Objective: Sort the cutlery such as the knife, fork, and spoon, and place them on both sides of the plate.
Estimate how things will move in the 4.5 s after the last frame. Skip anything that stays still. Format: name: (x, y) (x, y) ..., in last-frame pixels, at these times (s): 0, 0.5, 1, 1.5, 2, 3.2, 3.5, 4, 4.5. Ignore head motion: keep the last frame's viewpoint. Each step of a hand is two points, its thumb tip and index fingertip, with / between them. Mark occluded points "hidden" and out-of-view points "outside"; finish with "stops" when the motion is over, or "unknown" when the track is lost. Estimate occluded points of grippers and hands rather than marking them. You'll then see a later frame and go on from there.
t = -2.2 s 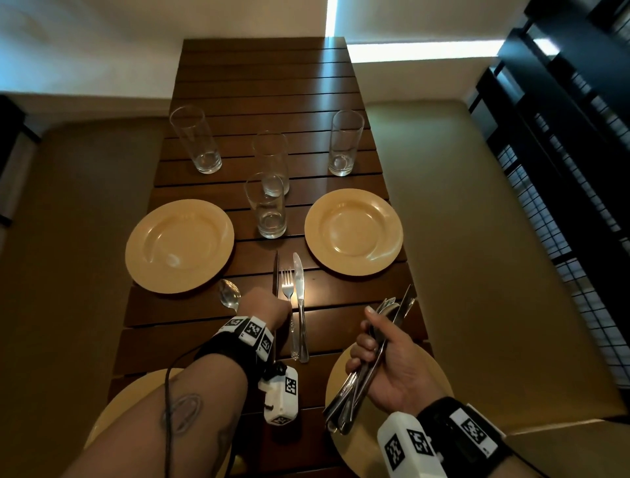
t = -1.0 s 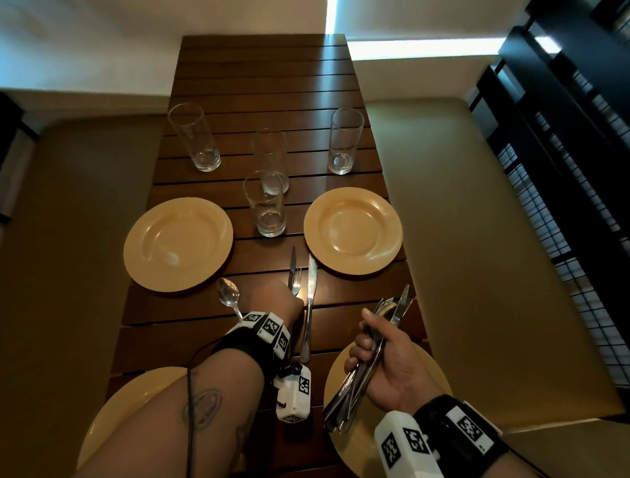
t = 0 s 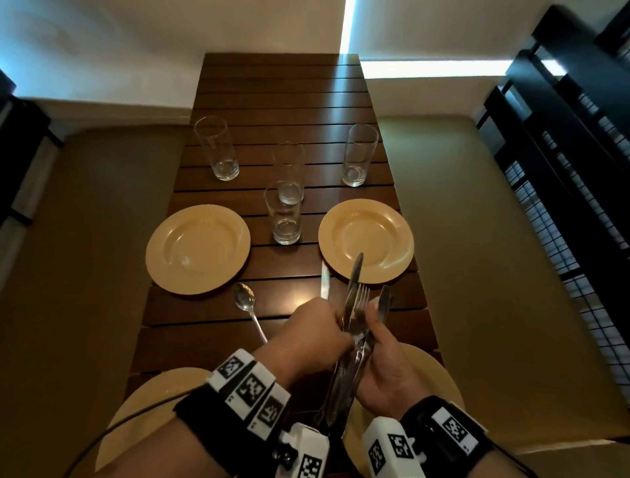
bundle of steel cutlery: (358, 360) (366, 344) (389, 374) (398, 378) (407, 371) (374, 310) (343, 270) (330, 283) (305, 332)
steel table knife: (325, 291) (325, 291) (325, 291) (325, 291) (331, 302) hidden hidden hidden hidden
steel spoon: (255, 318) (255, 318) (256, 322) (293, 312) (325, 313) hidden hidden hidden hidden
left hand: (358, 339)/(355, 344) (359, 349)/(355, 357) (267, 317)/(253, 330) (299, 313)/(293, 318) (320, 320)/(317, 326) (314, 303)/(319, 309) (306, 292)/(345, 300) (291, 307)/(318, 322) (293, 279)/(295, 286)
right hand: (364, 302)/(326, 311) (346, 320)/(330, 332) (377, 322)/(385, 341) (378, 335)/(387, 348) (383, 342)/(385, 347) (347, 290)/(352, 288) (285, 286)/(287, 285) (288, 259)/(296, 271) (281, 302)/(278, 306)

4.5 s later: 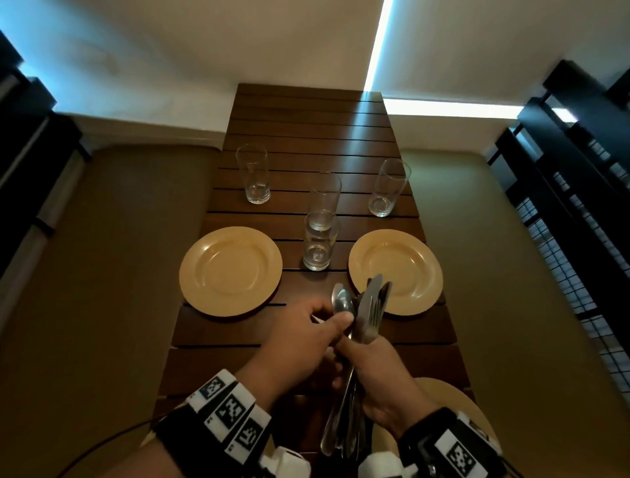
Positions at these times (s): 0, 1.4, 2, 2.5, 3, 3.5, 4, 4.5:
bundle of steel cutlery: (354, 365) hidden hidden hidden hidden hidden (357, 351) (369, 378)
small steel spoon: (343, 313) hidden hidden hidden hidden (252, 203) stops

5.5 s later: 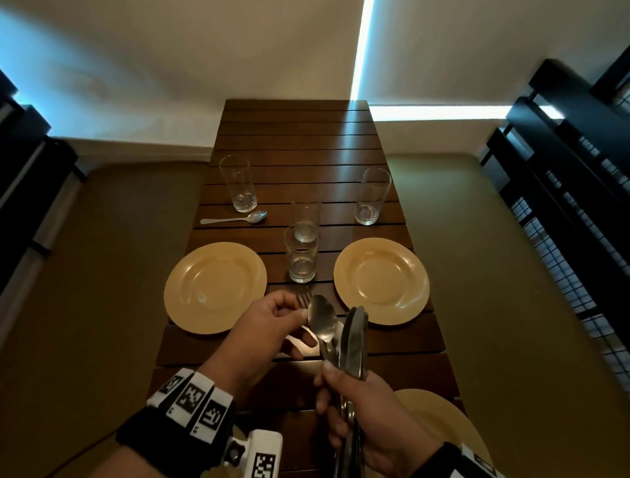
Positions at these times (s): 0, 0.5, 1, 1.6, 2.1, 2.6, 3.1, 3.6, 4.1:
bundle of steel cutlery: (348, 386) (337, 368) hidden hidden hidden hidden (332, 357) (347, 368) (346, 371)
steel fork: (310, 310) (290, 305) hidden hidden hidden (231, 228) stops
steel table knife: hidden hidden hidden hidden hidden hidden hidden (353, 348) (344, 332)
right hand: (320, 364)/(313, 386) (313, 349)/(309, 369) unknown

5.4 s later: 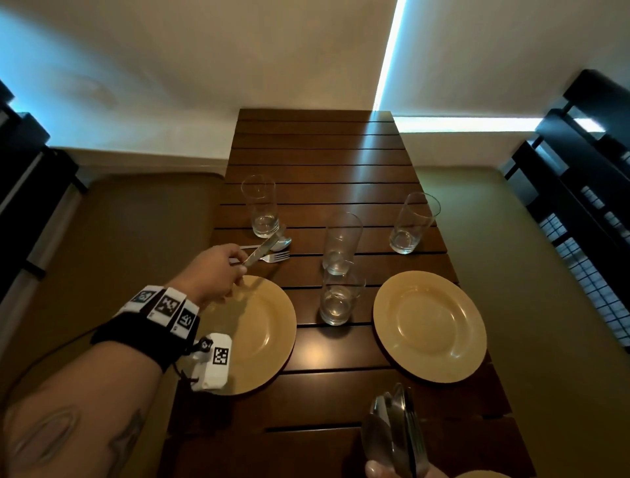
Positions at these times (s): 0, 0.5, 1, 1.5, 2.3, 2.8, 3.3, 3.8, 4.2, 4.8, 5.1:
large steel spoon: hidden hidden hidden hidden hidden outside outside (234, 447) (235, 435) (234, 426) (235, 444)

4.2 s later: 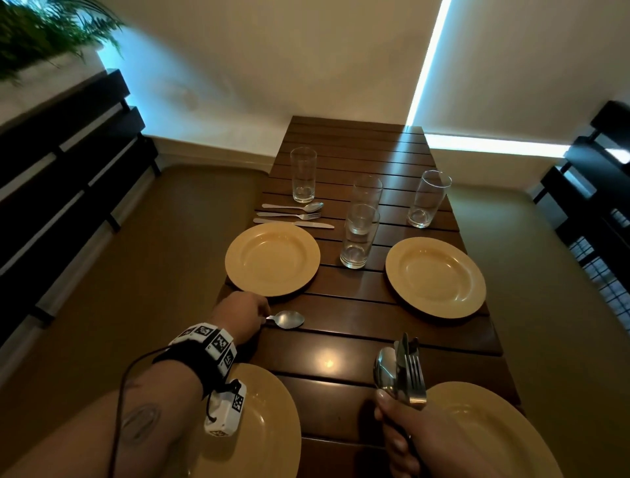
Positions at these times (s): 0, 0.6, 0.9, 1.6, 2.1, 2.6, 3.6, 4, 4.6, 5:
bundle of steel cutlery: (402, 396) (413, 401) (416, 404) (448, 447) (453, 457) (457, 437) (441, 428) (444, 439) outside outside
steel fork: hidden hidden hidden (426, 396) (344, 370) (247, 335) (252, 334) stops
steel table knife: hidden hidden hidden hidden hidden hidden hidden hidden (409, 416) (361, 383)
left hand: (263, 318)/(268, 314) (259, 311)/(268, 312) (274, 310)/(275, 303) (420, 367)/(411, 384) (341, 353)/(347, 356) (260, 335)/(260, 332) (261, 331)/(262, 332) (402, 366)/(403, 357) (388, 350)/(391, 364) (355, 370)/(366, 378)
right hand: (373, 396)/(376, 425) (381, 397)/(385, 426) (384, 399)/(387, 426) (413, 444)/(422, 469) (414, 454)/outside (420, 432)/outside (408, 424)/(446, 471) (409, 441)/outside (440, 470)/outside outside

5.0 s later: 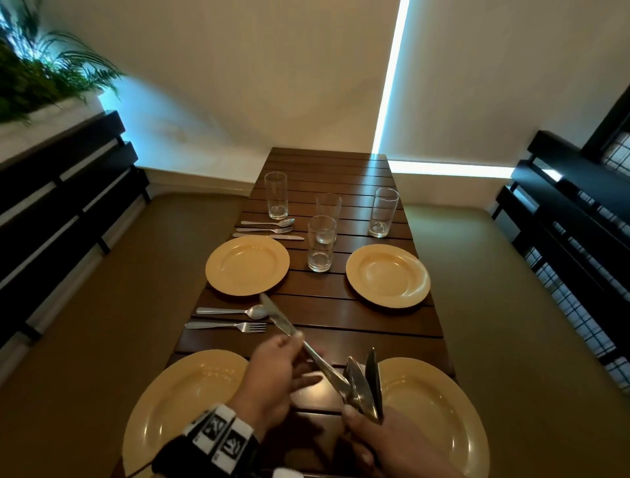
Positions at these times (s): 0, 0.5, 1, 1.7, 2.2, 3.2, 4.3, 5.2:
bundle of steel cutlery: (366, 406) (376, 402) (367, 394) (361, 387) (360, 389) (365, 391) outside outside
steel table knife: (307, 347) (225, 320) (224, 338) stops
steel spoon: hidden hidden hidden hidden hidden hidden (393, 419) (399, 346)
left hand: (301, 336)/(311, 343) (231, 321)/(230, 317) (223, 339)/(231, 333) (220, 338)/(228, 331) (220, 339)/(227, 333) (227, 325)/(231, 317) (358, 394)/(359, 378) (398, 347)/(400, 348)
right hand: (339, 403)/(342, 433) (350, 413)/(358, 436) (339, 394)/(349, 422) (337, 387)/(340, 409) (337, 389)/(340, 412) (342, 388)/(344, 411) (447, 436)/(427, 456) (488, 453)/(476, 470)

